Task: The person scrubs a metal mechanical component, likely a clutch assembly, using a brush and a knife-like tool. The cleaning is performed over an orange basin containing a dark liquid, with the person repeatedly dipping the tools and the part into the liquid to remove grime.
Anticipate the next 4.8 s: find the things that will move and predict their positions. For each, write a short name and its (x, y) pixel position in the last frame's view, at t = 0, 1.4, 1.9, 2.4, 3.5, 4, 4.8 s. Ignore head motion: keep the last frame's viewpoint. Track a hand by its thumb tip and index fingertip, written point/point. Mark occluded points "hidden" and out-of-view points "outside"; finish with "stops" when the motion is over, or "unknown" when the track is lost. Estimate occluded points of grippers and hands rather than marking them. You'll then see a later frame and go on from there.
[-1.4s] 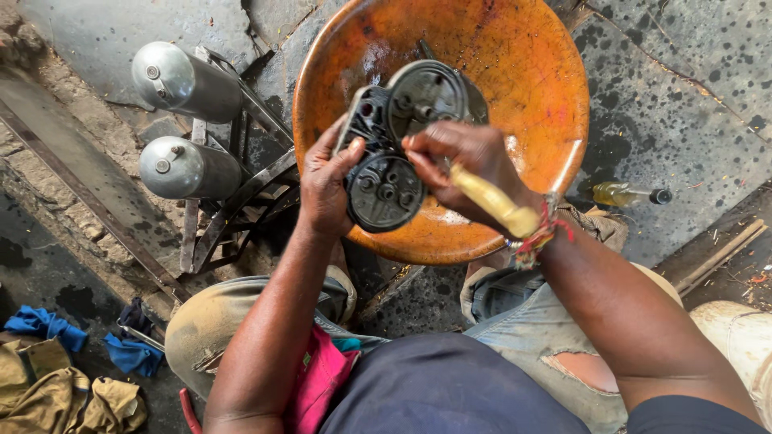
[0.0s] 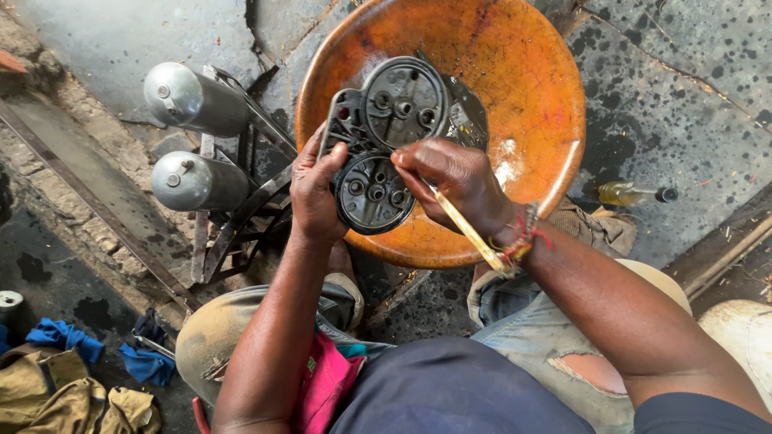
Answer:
dark metal housing with two round faces: (386, 146) (378, 140) (385, 143) (406, 164) (370, 142) (386, 152) (405, 173)
knife with yellow handle: (449, 209) (489, 153) (449, 223) (459, 215) (471, 207) (463, 206) (463, 166)
left hand: (340, 149)/(346, 116) (342, 154)/(338, 112) (343, 152)/(348, 114) (364, 163)/(371, 128) (323, 147)/(325, 110) (345, 158)/(348, 119) (375, 172)/(379, 138)
right hand: (397, 173)/(399, 161) (431, 136)/(434, 130) (410, 181)/(405, 163) (416, 177)/(406, 156) (424, 174)/(416, 156) (408, 177)/(403, 161) (435, 120)/(433, 108)

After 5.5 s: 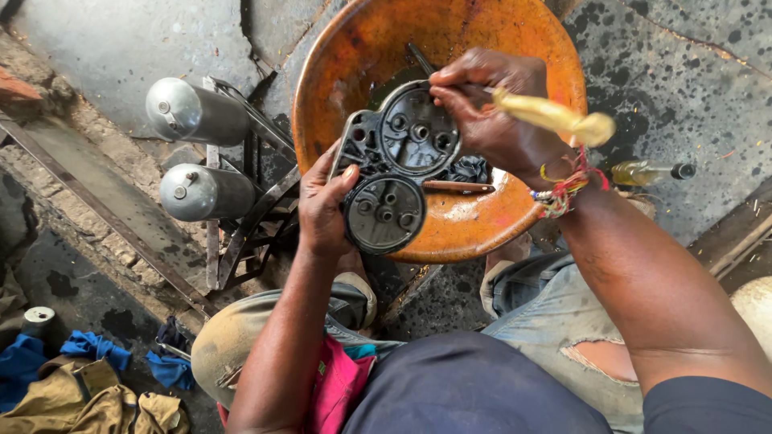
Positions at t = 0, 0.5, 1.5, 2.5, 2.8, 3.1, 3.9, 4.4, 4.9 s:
dark metal housing with two round faces: (396, 168) (361, 144) (363, 143) (388, 167) (400, 179) (397, 190) stops
knife with yellow handle: (516, 106) (476, 124) (476, 120) (523, 95) (541, 58) (497, 99) (494, 127) (538, 49) (506, 79)
left hand: (350, 170)/(354, 135) (322, 163)/(316, 127) (347, 172)/(324, 138) (338, 169)/(351, 136) (352, 174)/(364, 138) (362, 180)/(371, 147) (357, 172)/(370, 141) (356, 169)/(369, 138) (366, 170)/(378, 138)
right hand: (437, 90)/(440, 83) (409, 128)/(413, 129) (414, 113)/(417, 113) (429, 85)/(433, 75) (440, 96)/(446, 88) (421, 138)/(417, 126) (436, 136)/(429, 124) (447, 100)/(449, 91) (418, 134)/(425, 126)

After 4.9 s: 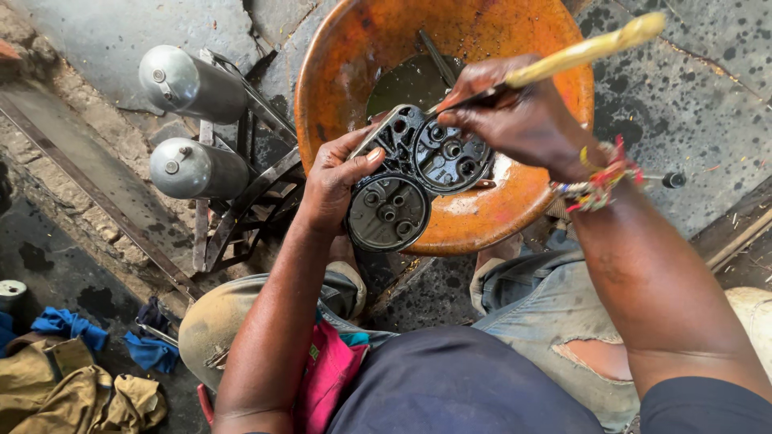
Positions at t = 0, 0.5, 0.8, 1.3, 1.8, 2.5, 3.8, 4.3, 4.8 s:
dark metal housing with two round faces: (411, 176) (400, 140) (353, 113) (342, 117) (359, 120) (368, 130) (350, 113) (370, 129) (368, 127)
knife with yellow handle: (534, 72) (477, 118) (479, 74) (431, 103) stops
brown and white toothbrush: (484, 183) (484, 183) (484, 183) (420, 179) (459, 97) (423, 84) (464, 143) stops
paintbrush with dark handle: (443, 66) (443, 66) (443, 66) (443, 66) (443, 66) (443, 66) (443, 66) (447, 86) (450, 104)
left hand: (377, 156)/(391, 124) (367, 143)/(365, 106) (322, 122)/(312, 89) (311, 123)/(302, 93) (327, 124)/(321, 94) (333, 128)/(329, 98) (312, 124)/(303, 92) (332, 131)/(329, 98) (327, 130)/(324, 97)
right hand: (437, 123)/(444, 115) (423, 146)/(432, 145) (474, 120)/(492, 121) (447, 174)/(444, 174) (479, 115)/(466, 96) (456, 91)/(436, 66) (482, 112)/(470, 112) (469, 114)/(466, 94) (451, 121)/(453, 108)

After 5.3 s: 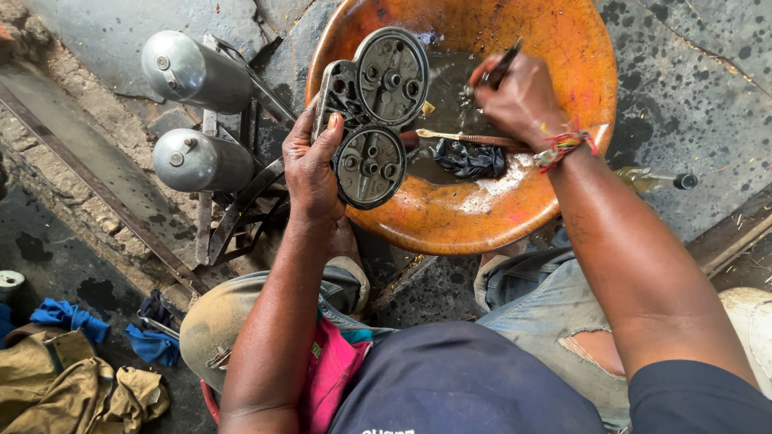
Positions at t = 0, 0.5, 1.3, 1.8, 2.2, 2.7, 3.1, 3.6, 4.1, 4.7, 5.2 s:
dark metal housing with two round faces: (375, 121) (391, 133) (380, 119) (395, 125) (397, 126) (401, 129) (390, 125) (387, 122) (402, 127) (392, 125) (384, 122)
paintbrush with dark handle: (495, 75) (475, 74) (487, 73) (529, 35) (538, 37) (492, 64) (456, 89) (509, 37) (517, 40) (446, 103) (483, 66)
left hand: (335, 123)/(333, 89) (362, 132)/(359, 95) (345, 128)/(338, 87) (376, 141)/(361, 101) (378, 142)/(362, 103) (382, 140)/(371, 101) (361, 129)/(355, 94) (362, 131)/(355, 96) (384, 142)/(371, 104) (362, 129)/(356, 96) (355, 125)/(346, 88)
right hand: (477, 85)/(473, 78) (445, 67)/(441, 53) (459, 96)/(463, 90) (464, 39)/(462, 35) (467, 42)/(470, 35) (426, 76)/(426, 72) (418, 116)/(420, 112) (448, 58)/(449, 54) (452, 50)/(453, 46) (417, 119)/(418, 118) (427, 89)/(429, 80)

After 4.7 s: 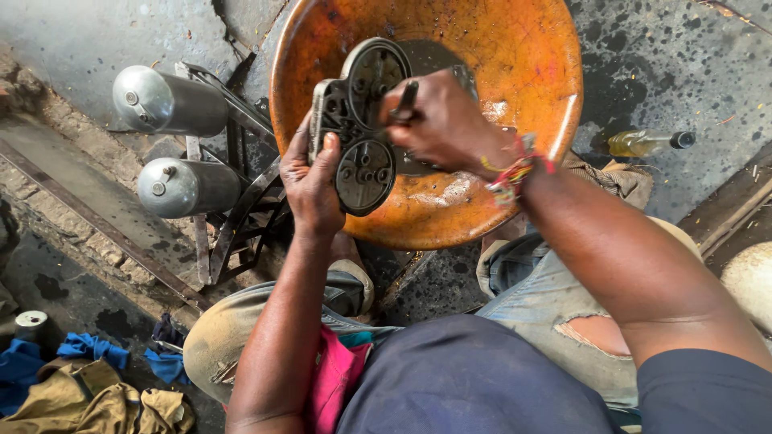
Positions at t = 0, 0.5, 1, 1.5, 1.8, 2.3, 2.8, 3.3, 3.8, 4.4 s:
dark metal housing with two round faces: (363, 130) (354, 129) (353, 126) (342, 122) (349, 126) (348, 126) (352, 128) (355, 127) (358, 130) (367, 137)
paintbrush with dark handle: (405, 102) (434, 60) (401, 139) (457, 81) (409, 115) (400, 144) (448, 63) (399, 143) (459, 48) (421, 64)
left hand: (332, 139)/(323, 106) (324, 136)/(312, 100) (321, 136)/(310, 100) (306, 136)/(295, 101) (319, 135)/(308, 99) (312, 137)/(303, 99) (311, 134)/(307, 101) (317, 136)/(313, 101) (316, 137)/(315, 104) (343, 148)/(330, 112)
right hand: (388, 120)/(389, 118) (390, 90)/(390, 80) (390, 120)/(381, 122) (452, 79)/(447, 75) (375, 124)/(372, 121) (385, 131)/(376, 129) (424, 108)/(424, 96) (385, 137)/(380, 133) (426, 77)/(424, 77) (380, 89)/(377, 88)

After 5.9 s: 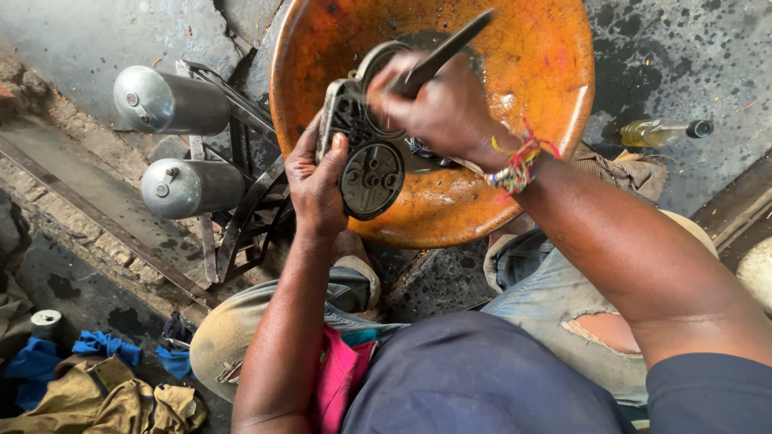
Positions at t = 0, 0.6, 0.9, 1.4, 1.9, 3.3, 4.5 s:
dark metal housing with two round faces: (372, 134) (371, 132) (372, 132) (365, 133) (373, 133) (355, 127) (356, 134)
paintbrush with dark handle: (417, 75) (408, 124) (410, 143) (439, 60) (426, 75) (422, 107) (431, 87)
left hand: (341, 141)/(335, 105) (337, 137)/(333, 104) (342, 137)/(335, 103) (336, 138)/(325, 103) (344, 139)/(332, 103) (326, 132)/(313, 99) (322, 136)/(313, 107)
right hand: (376, 95)/(378, 89) (388, 106)/(375, 93) (404, 92)/(384, 90) (414, 66)/(418, 56) (382, 97)/(380, 88) (437, 99)/(419, 104) (453, 83)/(439, 86)

